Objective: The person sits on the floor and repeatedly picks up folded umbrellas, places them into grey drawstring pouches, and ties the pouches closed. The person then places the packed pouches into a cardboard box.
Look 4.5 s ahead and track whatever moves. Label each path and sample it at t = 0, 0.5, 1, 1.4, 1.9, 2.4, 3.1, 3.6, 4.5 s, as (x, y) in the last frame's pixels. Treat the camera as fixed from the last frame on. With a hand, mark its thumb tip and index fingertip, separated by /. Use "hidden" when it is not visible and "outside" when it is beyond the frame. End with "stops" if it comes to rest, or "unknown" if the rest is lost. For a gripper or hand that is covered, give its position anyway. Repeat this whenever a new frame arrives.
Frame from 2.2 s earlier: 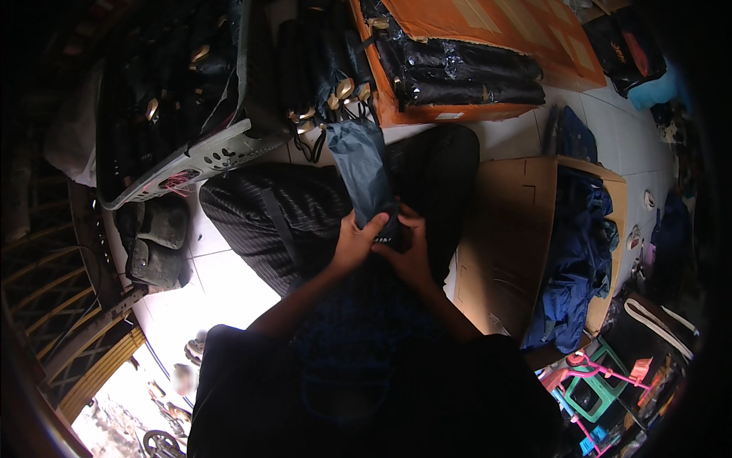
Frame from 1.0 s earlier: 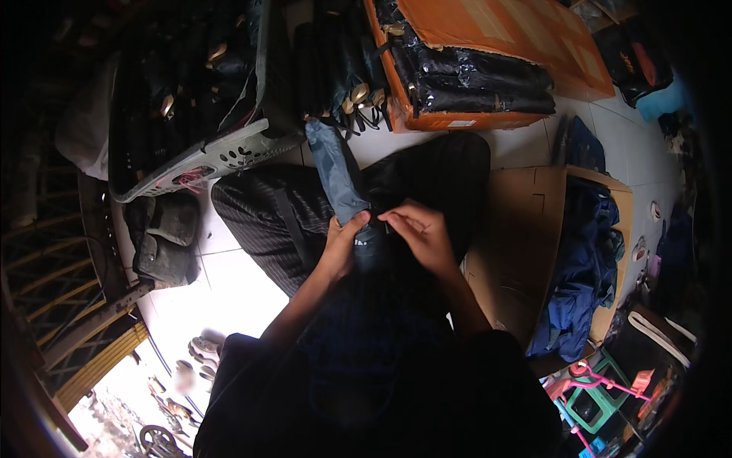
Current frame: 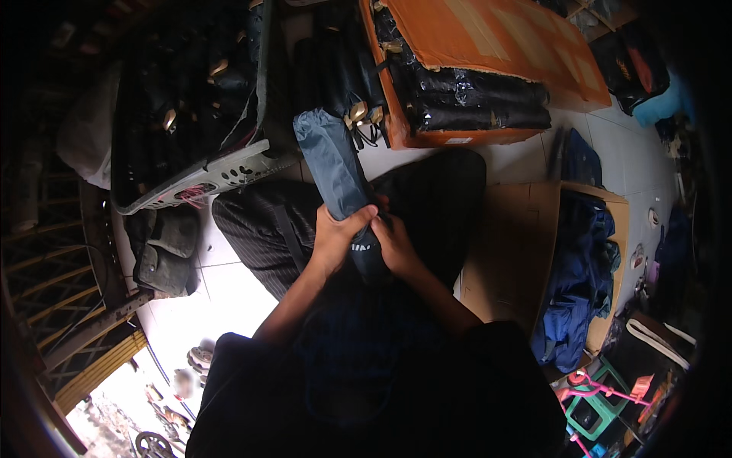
grey-blue fabric umbrella pouch: (333, 166) (361, 116) (366, 117) (324, 130) (314, 141) (317, 128) (322, 125) (314, 137) (293, 160)
dark folded umbrella with white lettering: (366, 250) (376, 216) (382, 211) (363, 228) (361, 220) (358, 223) (358, 214) (360, 222) (350, 226)
left hand: (373, 205)/(375, 197) (365, 194)/(361, 187) (379, 203)/(377, 195) (371, 188)/(369, 175) (376, 198)/(363, 180) (358, 185)/(364, 174) (361, 175)/(366, 171) (308, 195)/(343, 159) (328, 204)/(327, 169)
right hand: (370, 218)/(359, 212) (379, 179)/(379, 160) (386, 177)/(380, 170) (372, 188)/(356, 183) (368, 193)/(363, 192) (363, 208)/(352, 182) (356, 212)/(354, 185) (357, 221)/(353, 220) (376, 225)/(359, 179)

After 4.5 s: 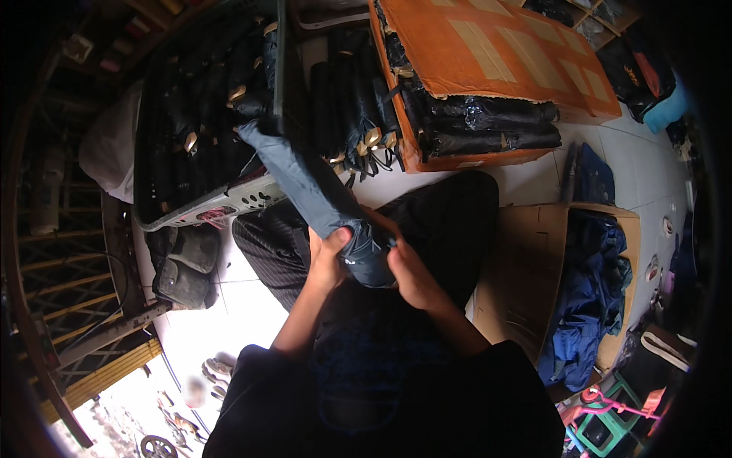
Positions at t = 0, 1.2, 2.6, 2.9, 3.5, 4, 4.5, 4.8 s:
grey-blue fabric umbrella pouch: (309, 189) (382, 175) (326, 198) (315, 198) (336, 202) (334, 188) (322, 189) (335, 184)
dark folded umbrella with white lettering: (363, 252) (392, 252) (370, 251) (364, 252) (372, 252) (365, 238) (356, 237) (358, 229)
left hand: (341, 231)/(342, 197) (388, 247)/(386, 244) (383, 252)/(388, 218) (375, 256)/(387, 218) (398, 272)/(406, 238) (379, 229)/(381, 194) (372, 247)/(380, 207) (372, 226)/(381, 196)
right hand: (385, 253)/(371, 206) (389, 245)/(394, 227) (371, 267)/(385, 220) (372, 280)/(376, 226) (385, 274)/(380, 240) (370, 271)/(380, 234) (386, 278)/(379, 217) (376, 257)/(373, 218)

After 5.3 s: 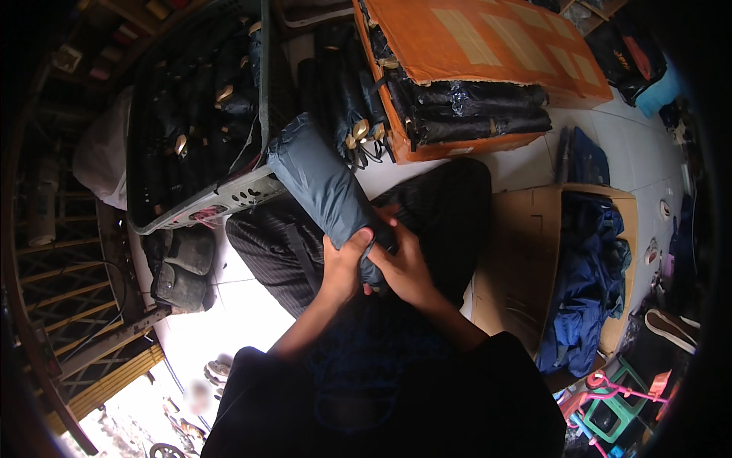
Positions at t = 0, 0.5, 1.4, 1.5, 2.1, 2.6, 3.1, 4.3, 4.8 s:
grey-blue fabric umbrella pouch: (326, 187) (311, 185) (369, 158) (367, 161) (361, 161) (369, 156) (364, 157) (392, 165) (380, 156)
dark folded umbrella with white lettering: (347, 218) (334, 217) (381, 198) (380, 199) (376, 196) (380, 188) (376, 186) (394, 185) (382, 174)
left hand: (368, 231)/(374, 209) (331, 214)/(356, 190) (368, 218)/(366, 208) (365, 215)/(363, 206) (370, 215)/(367, 211) (380, 222)/(377, 217) (371, 222)/(375, 219) (379, 206)/(385, 198) (366, 205)/(369, 202)
right hand: (365, 242)/(369, 207) (363, 247)/(348, 245) (384, 211)/(385, 204) (382, 214)/(383, 206) (393, 206)/(386, 202) (397, 215)/(394, 195) (391, 217)/(391, 200) (397, 208)/(392, 194) (387, 208)/(393, 177)

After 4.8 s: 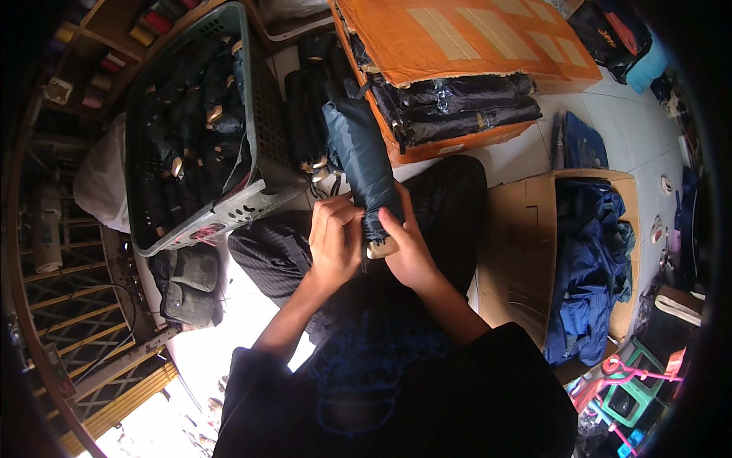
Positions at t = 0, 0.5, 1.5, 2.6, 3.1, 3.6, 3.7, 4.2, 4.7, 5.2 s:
grey-blue fabric umbrella pouch: (364, 164) (358, 163) (315, 183) (325, 129) (342, 105) stops
dark folded umbrella with white lettering: (369, 181) (364, 175) (321, 189) (326, 135) hidden hidden hidden hidden hidden hidden
grey-blue fabric umbrella pouch: hidden hidden hidden hidden hidden (632, 288) (632, 288) (632, 274) (662, 275) (388, 212)
left hand: (356, 213)/(357, 209) (356, 227)/(347, 206) (368, 222)/(366, 198) (340, 238)/(309, 205) (328, 239)/(328, 223) (376, 222)/(381, 211) (377, 223)/(382, 213) (379, 228)/(383, 218) (383, 227)/(389, 217) (393, 218)/(386, 212)
right hand: (377, 214)/(381, 182) (379, 229)/(391, 182) (371, 222)/(356, 213) (329, 150)/(336, 147) (367, 201)/(368, 186) (631, 300)/(634, 295) (624, 287)/(631, 283) (617, 282)/(629, 277) (645, 272)/(650, 273) (415, 224)/(426, 176)

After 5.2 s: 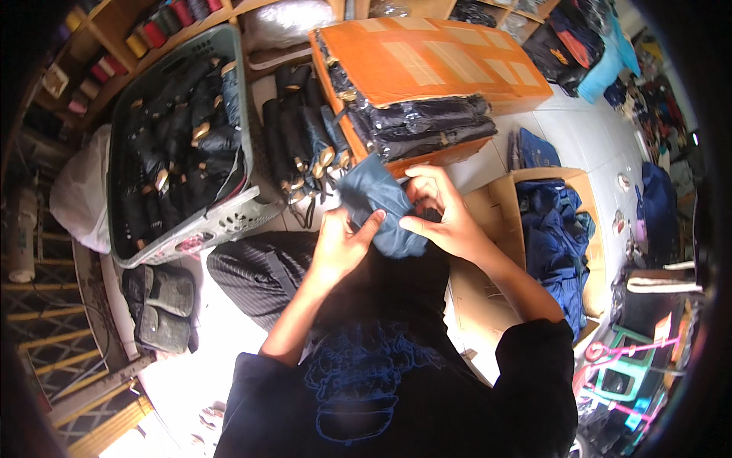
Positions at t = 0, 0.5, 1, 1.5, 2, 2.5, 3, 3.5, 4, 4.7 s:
grey-blue fabric umbrella pouch: (382, 206) (339, 168) (303, 223) (291, 231) (298, 253) (264, 287) (255, 302) (257, 297) (246, 290) (251, 255)
dark teal folded umbrella: hidden hidden hidden hidden hidden hidden hidden hidden (163, 153) (338, 287)
left hand: (378, 222)/(370, 218) (326, 221)/(328, 211) (301, 209)/(289, 201) (287, 215)/(292, 211) (288, 220)/(291, 211) (243, 268)/(244, 264) (239, 288)/(243, 289) (243, 283)/(221, 282) (284, 332)/(268, 312) (288, 278)/(284, 266)
right hand: (402, 221)/(408, 179) (382, 137)/(385, 141) (322, 193)/(331, 192) (322, 210)/(329, 211) (315, 214)/(328, 219) (177, 187)/(165, 192) (178, 201)/(170, 205) (176, 216)/(185, 196) (167, 178)/(164, 136) (345, 289)/(327, 270)

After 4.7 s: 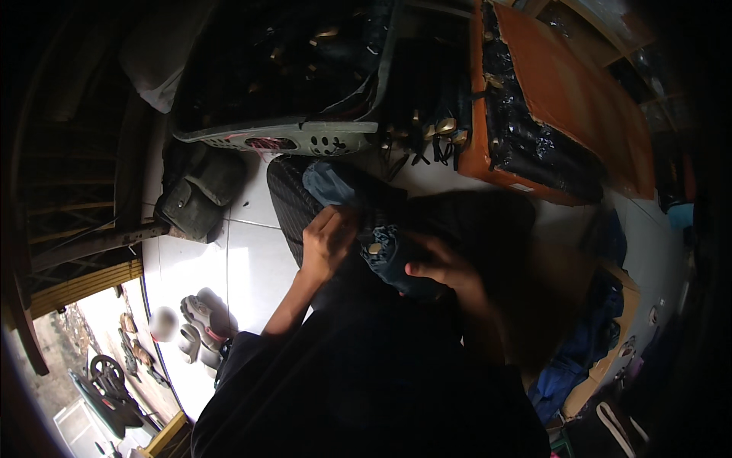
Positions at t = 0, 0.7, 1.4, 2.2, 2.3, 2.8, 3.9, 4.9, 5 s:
grey-blue fabric umbrella pouch: (328, 187) (404, 201) (377, 197) (400, 180) (401, 181) (420, 182) (414, 174) (434, 177) (442, 185)
dark teal folded umbrella: (397, 262) (438, 251) (441, 251) (444, 256) (445, 257) (453, 250) (445, 244) (447, 255) (448, 255)
left hand: (351, 226)/(355, 213) (403, 221)/(405, 209) (411, 236)/(424, 221) (415, 232)/(426, 221) (418, 236)/(429, 224) (427, 231)/(421, 217) (437, 228)/(438, 221) (427, 238)/(427, 222) (428, 238)/(429, 223)
right hand: (405, 270)/(393, 237) (433, 267)/(438, 233) (435, 255)/(444, 223) (439, 253)/(442, 217) (441, 254)/(444, 216) (439, 252)/(462, 213) (426, 259)/(450, 210) (438, 261)/(455, 217) (440, 261)/(456, 217)

